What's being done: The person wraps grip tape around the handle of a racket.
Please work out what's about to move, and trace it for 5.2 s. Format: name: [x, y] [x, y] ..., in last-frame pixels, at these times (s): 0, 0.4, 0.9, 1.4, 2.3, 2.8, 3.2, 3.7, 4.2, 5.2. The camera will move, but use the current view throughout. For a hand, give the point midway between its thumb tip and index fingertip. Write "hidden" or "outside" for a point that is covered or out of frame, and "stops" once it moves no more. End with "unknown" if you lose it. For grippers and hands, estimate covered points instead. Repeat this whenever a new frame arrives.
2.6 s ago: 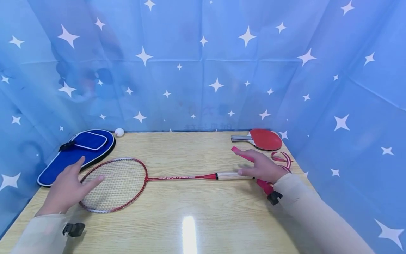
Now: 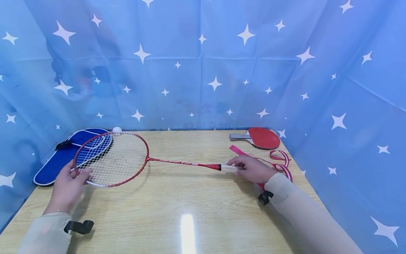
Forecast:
red badminton racket: [159, 160] [157, 153] [155, 152] [151, 148] [140, 138] [137, 136] [135, 136] [130, 136] [127, 133] [125, 129]
left hand: [84, 162] [84, 159] [81, 153] [77, 146] [87, 141] [85, 136] [87, 137] [115, 141] [145, 142] [142, 140]
right hand: [236, 170] [233, 169] [230, 172] [226, 172] [214, 176] [209, 181] [207, 182] [205, 183] [203, 184] [194, 184]

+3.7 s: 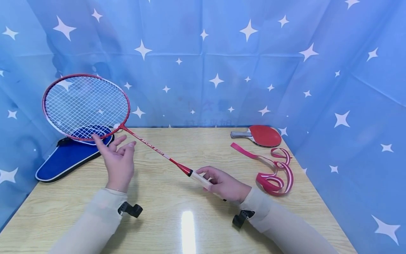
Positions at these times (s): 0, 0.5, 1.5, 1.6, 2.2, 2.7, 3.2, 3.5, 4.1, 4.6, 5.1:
red badminton racket: [131, 133] [128, 130] [126, 126] [126, 126] [124, 122] [127, 118] stops
pink-red grip tape: [275, 169] [275, 169] [275, 169] [275, 169] [275, 169] [275, 169] [275, 169] [275, 169] [275, 169] [275, 169] [281, 158]
left hand: [116, 138] [145, 140] [143, 137] [143, 137] [153, 143] [165, 151] stops
right hand: [206, 181] [204, 181] [194, 182] [194, 181] [193, 178] [193, 178] [192, 178] [191, 177] [215, 144] [244, 137] [255, 144]

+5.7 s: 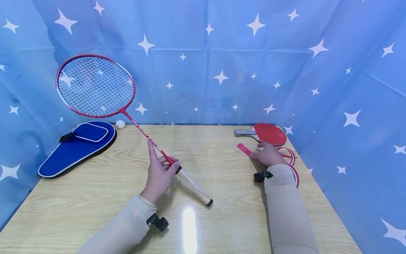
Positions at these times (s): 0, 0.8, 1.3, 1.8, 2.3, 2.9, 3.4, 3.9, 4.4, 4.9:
red badminton racket: [130, 118] [130, 118] [130, 118] [129, 118] [131, 118] [132, 118] [134, 117] [136, 117] [138, 116] [142, 115]
pink-red grip tape: [289, 160] [290, 164] [284, 170] [273, 178] [264, 178] [258, 184] [254, 184] stops
right hand: [260, 151] [249, 146] [231, 144] [210, 150] [199, 153] [194, 156] [189, 157] [183, 160] stops

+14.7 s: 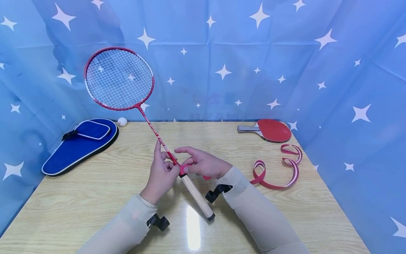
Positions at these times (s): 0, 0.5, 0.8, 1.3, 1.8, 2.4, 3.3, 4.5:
red badminton racket: [144, 115] [138, 115] [134, 116] [128, 121] [126, 122] [127, 125] stops

